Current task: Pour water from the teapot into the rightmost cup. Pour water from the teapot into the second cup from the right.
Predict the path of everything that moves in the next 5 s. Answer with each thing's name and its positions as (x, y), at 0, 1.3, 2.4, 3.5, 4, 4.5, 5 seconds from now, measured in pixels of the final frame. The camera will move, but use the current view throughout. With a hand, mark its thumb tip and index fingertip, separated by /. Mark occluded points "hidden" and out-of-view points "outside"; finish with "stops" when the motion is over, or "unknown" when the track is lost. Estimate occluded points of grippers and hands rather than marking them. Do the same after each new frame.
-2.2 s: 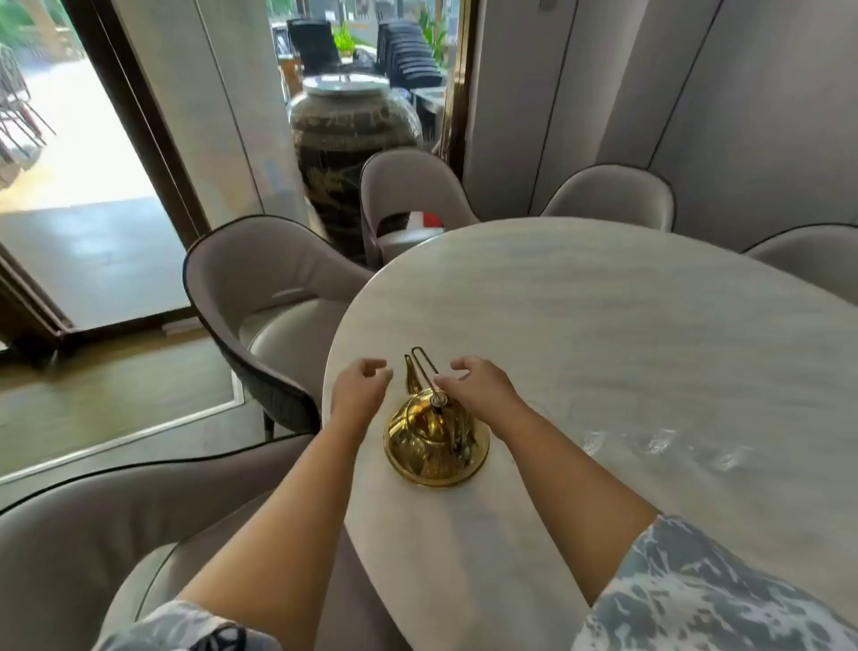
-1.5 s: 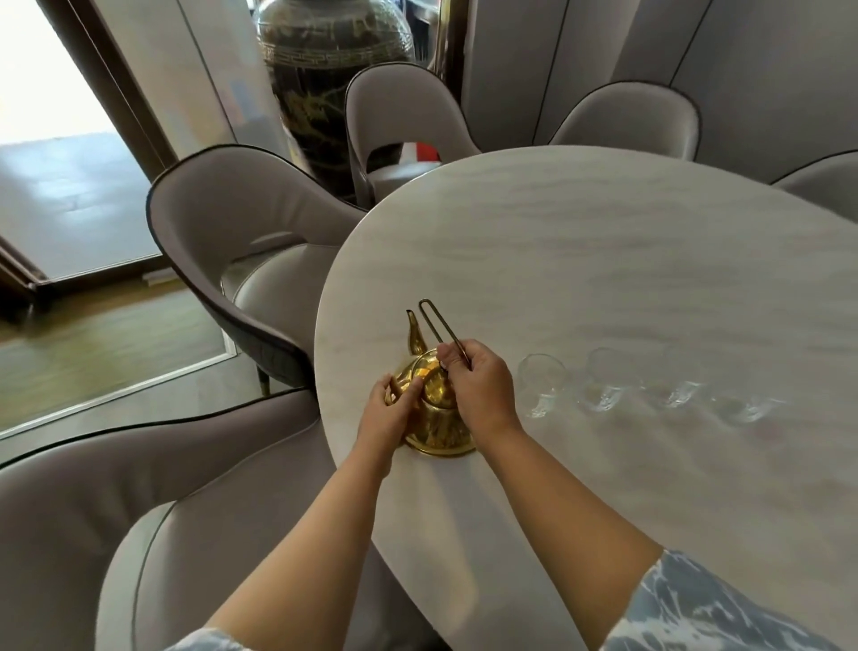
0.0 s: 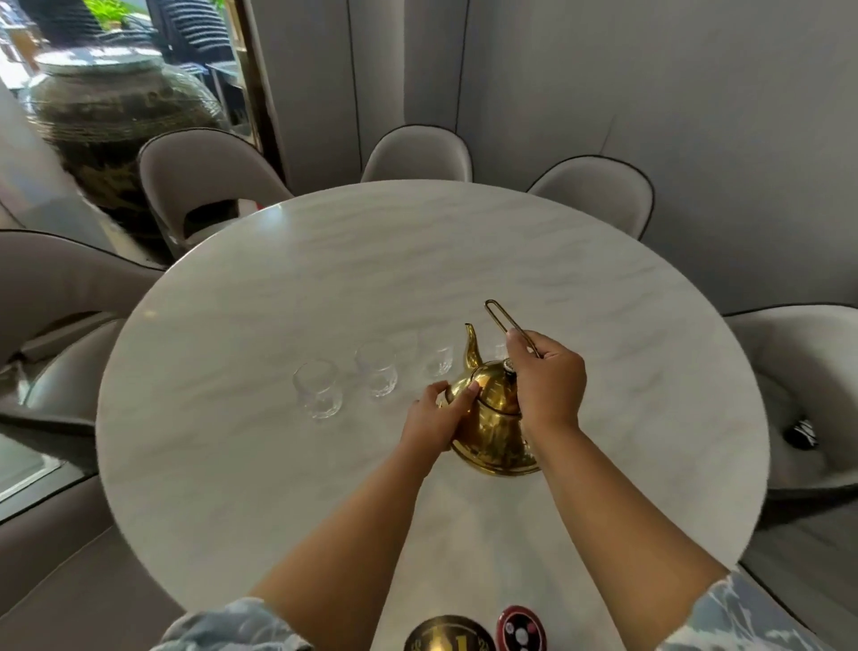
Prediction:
golden teapot: (493, 419) (525, 384) (536, 376) (542, 375) (540, 376) (531, 387) (497, 388)
left hand: (478, 380)/(451, 382) (503, 353)/(496, 384) (510, 357)/(506, 348) (516, 356)/(512, 351) (514, 357)/(510, 354) (511, 370)/(506, 359) (481, 373)/(475, 360)
right hand: (515, 330)/(506, 336) (516, 288)/(528, 303) (524, 278)/(524, 278) (526, 278)/(529, 283) (522, 280)/(525, 285) (534, 296)/(536, 299) (496, 295)/(498, 294)

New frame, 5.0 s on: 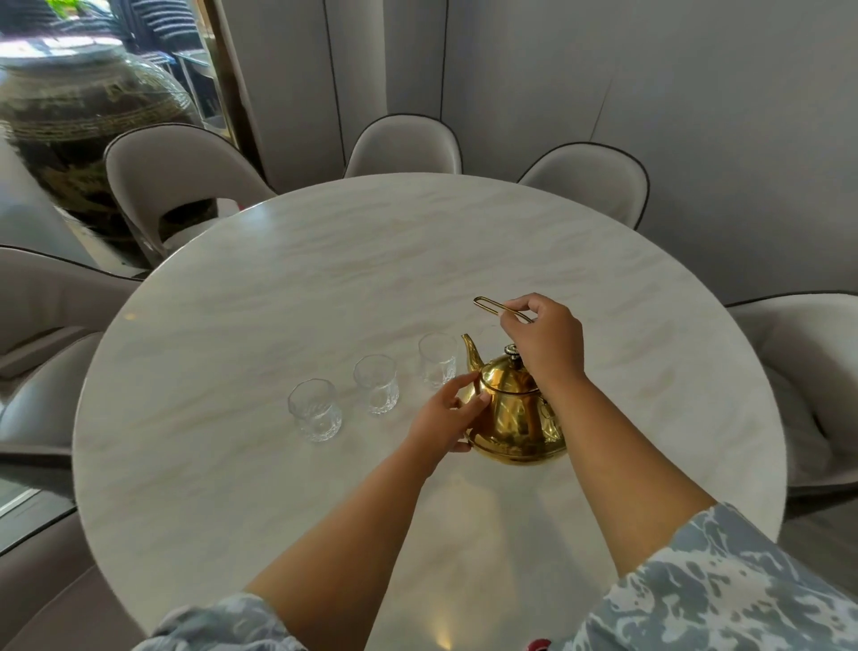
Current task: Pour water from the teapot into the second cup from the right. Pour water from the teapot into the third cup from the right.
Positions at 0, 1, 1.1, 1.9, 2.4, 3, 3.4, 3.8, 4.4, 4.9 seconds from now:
golden teapot: (512, 411) (489, 404) (489, 404) (492, 404) (495, 400) (498, 401) (499, 413) (485, 422) (435, 424) (439, 422)
left hand: (493, 393)/(485, 377) (458, 384)/(455, 375) (458, 384)/(456, 375) (463, 384)/(460, 377) (465, 381)/(461, 373) (467, 381)/(463, 373) (469, 391)/(464, 378) (462, 406)/(454, 387) (409, 413)/(396, 396) (404, 412)/(401, 409)
right hand: (507, 308)/(509, 306) (460, 297)/(460, 303) (460, 297)/(460, 303) (458, 297)/(464, 303) (461, 294)/(467, 300) (463, 295)/(469, 301) (477, 302)/(480, 306) (473, 317)/(478, 315) (388, 320)/(394, 322) (390, 317)/(392, 322)

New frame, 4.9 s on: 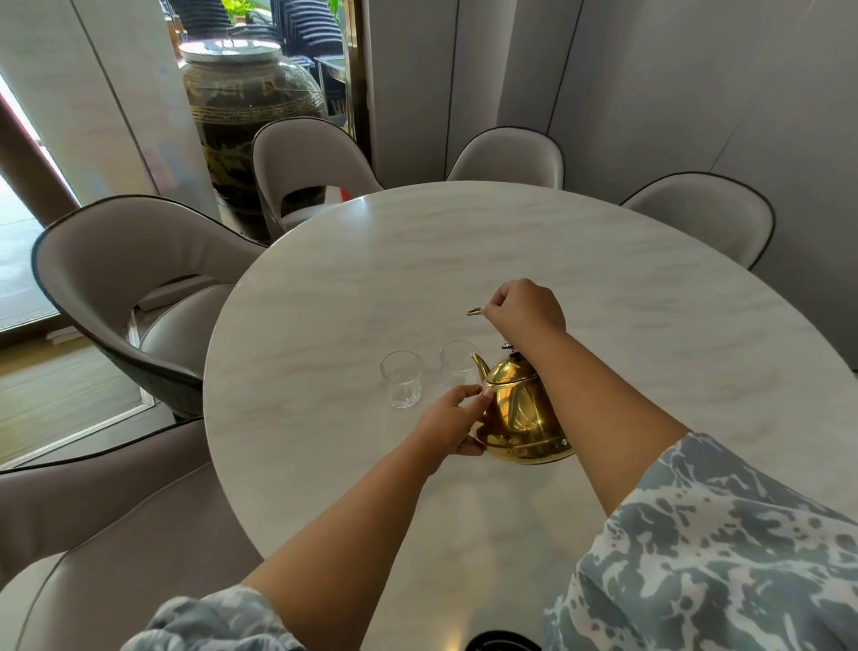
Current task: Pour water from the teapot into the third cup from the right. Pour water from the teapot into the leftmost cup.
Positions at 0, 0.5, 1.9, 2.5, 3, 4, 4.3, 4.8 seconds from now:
golden teapot: (520, 408) (522, 409) (523, 408) (519, 412) (509, 428) (461, 420) (455, 416) (454, 417)
left hand: (491, 390)/(484, 390) (494, 391)/(487, 391) (493, 388)/(487, 390) (492, 392)/(483, 389) (484, 412)/(469, 387) (427, 407)/(426, 394) (422, 403)/(421, 391) (421, 403)/(420, 391)
right hand: (492, 303)/(492, 308) (490, 305)/(493, 313) (486, 305)/(490, 312) (493, 305)/(497, 308) (495, 325)/(498, 325) (414, 317)/(419, 320) (409, 315)/(416, 321) (407, 314)/(417, 322)

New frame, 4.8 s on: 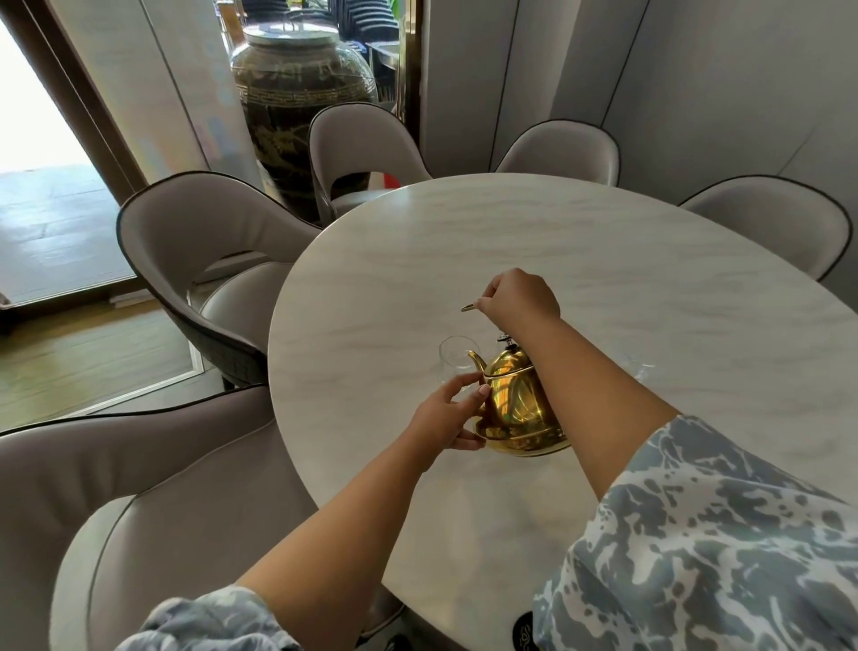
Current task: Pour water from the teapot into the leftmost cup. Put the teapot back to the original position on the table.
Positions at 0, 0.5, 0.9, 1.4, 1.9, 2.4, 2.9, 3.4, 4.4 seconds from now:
golden teapot: (519, 401) (523, 399) (526, 399) (527, 396) (525, 396) (522, 410) (489, 436) (380, 400) (353, 382)
left hand: (489, 385)/(484, 375) (489, 381)/(487, 371) (495, 382)/(492, 372) (496, 380)/(493, 370) (493, 382)/(490, 373) (492, 391)/(486, 378) (459, 412)/(449, 390) (354, 376)/(336, 375) (331, 367)/(324, 366)
right hand: (479, 299)/(487, 307) (479, 295)/(488, 301) (482, 295)/(491, 299) (484, 293)/(493, 296) (479, 294)/(488, 294) (492, 303)/(497, 308) (487, 339)/(501, 372) (377, 316)/(386, 341) (342, 324)/(353, 342)

